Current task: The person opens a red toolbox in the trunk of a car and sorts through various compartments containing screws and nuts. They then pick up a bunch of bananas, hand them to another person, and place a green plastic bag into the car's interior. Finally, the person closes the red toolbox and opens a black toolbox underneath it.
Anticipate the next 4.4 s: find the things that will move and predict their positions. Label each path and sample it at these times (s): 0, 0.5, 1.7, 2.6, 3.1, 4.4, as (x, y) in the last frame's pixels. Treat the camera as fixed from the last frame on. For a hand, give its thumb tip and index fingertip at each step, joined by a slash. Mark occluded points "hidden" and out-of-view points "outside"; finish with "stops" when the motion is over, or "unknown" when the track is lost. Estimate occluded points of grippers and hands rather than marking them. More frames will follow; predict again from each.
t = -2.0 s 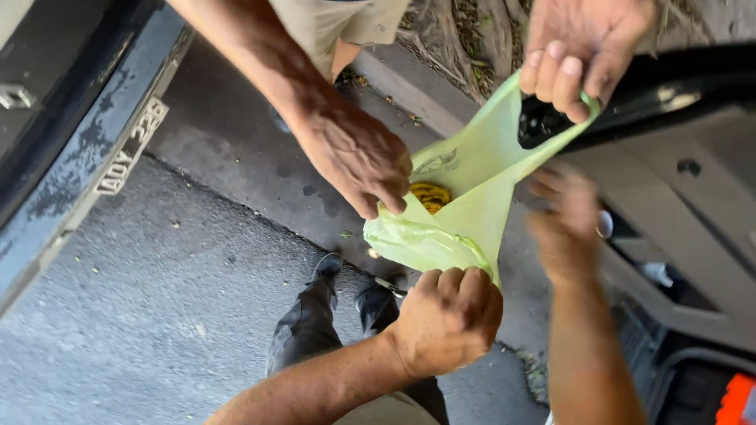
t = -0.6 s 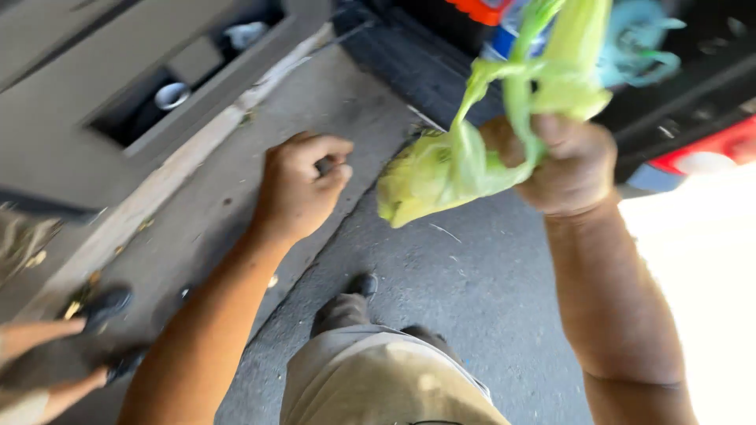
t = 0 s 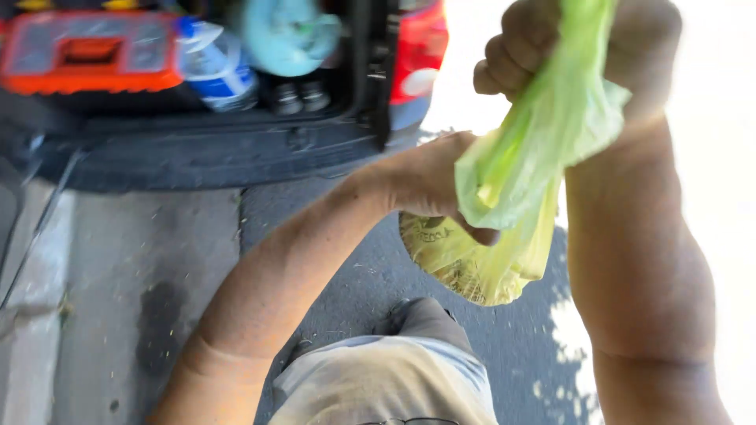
green plastic bag: (502, 213) (602, 89) outside outside outside outside
left hand: (496, 236)/(508, 191) (571, 120)/(567, 130) outside outside outside outside
right hand: (549, 17)/(524, 38) (653, 56)/(682, 22) outside outside outside outside

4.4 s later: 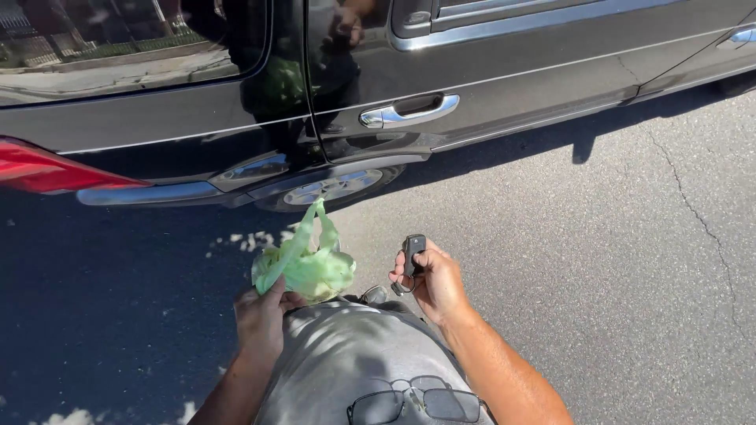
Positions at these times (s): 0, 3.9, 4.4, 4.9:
green plastic bag: (310, 267) outside outside hidden
black car key fob: (413, 253) hidden hidden (315, 335)
black rear passenger car door: (484, 71) hidden hidden (346, 164)
left hand: (282, 277)/(288, 278) (440, 178)/(433, 166) (264, 339)/(261, 336) outside

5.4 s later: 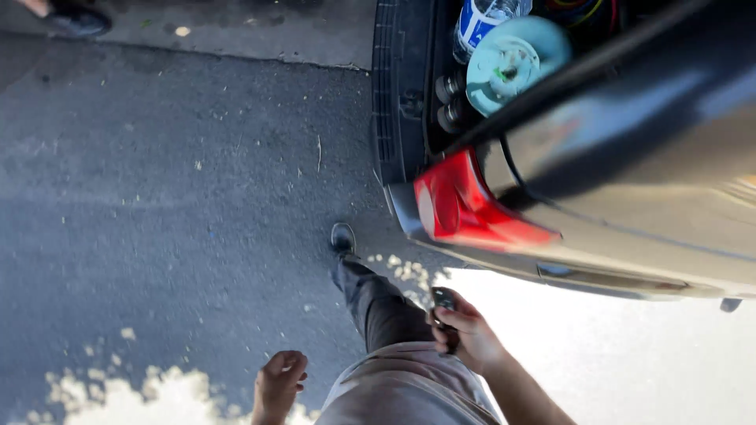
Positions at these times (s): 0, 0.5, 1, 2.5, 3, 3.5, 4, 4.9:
black car key fob: (443, 306) (234, 102) outside outside outside outside outside outside
left hand: (304, 358)/(304, 358) (232, 112)/(244, 119) outside outside outside outside outside outside
right hand: (436, 311)/(434, 298) (229, 93)/(218, 67) outside outside outside outside outside outside

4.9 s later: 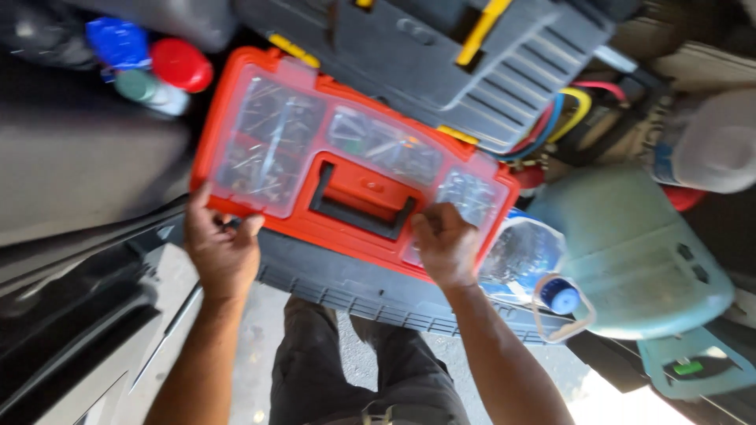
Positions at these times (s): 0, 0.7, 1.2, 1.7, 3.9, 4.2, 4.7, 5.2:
black car key fob: (230, 222) (227, 224) (225, 226) (227, 226) (278, 25) (280, 21) (242, 211) (275, 375)
black toolbox with yellow latches: (437, 41) (410, 42) (437, 33) (464, 23) (427, 14) (455, 29) (457, 109) (401, 249)
left hand: (258, 212)/(209, 182) (243, 221)/(202, 190) (251, 217)/(208, 187) (254, 215)/(208, 188) outside outside (238, 127)/(218, 138) (262, 325)/(257, 337)
right hand: (421, 216)/(422, 213) (397, 125)/(435, 14) unknown

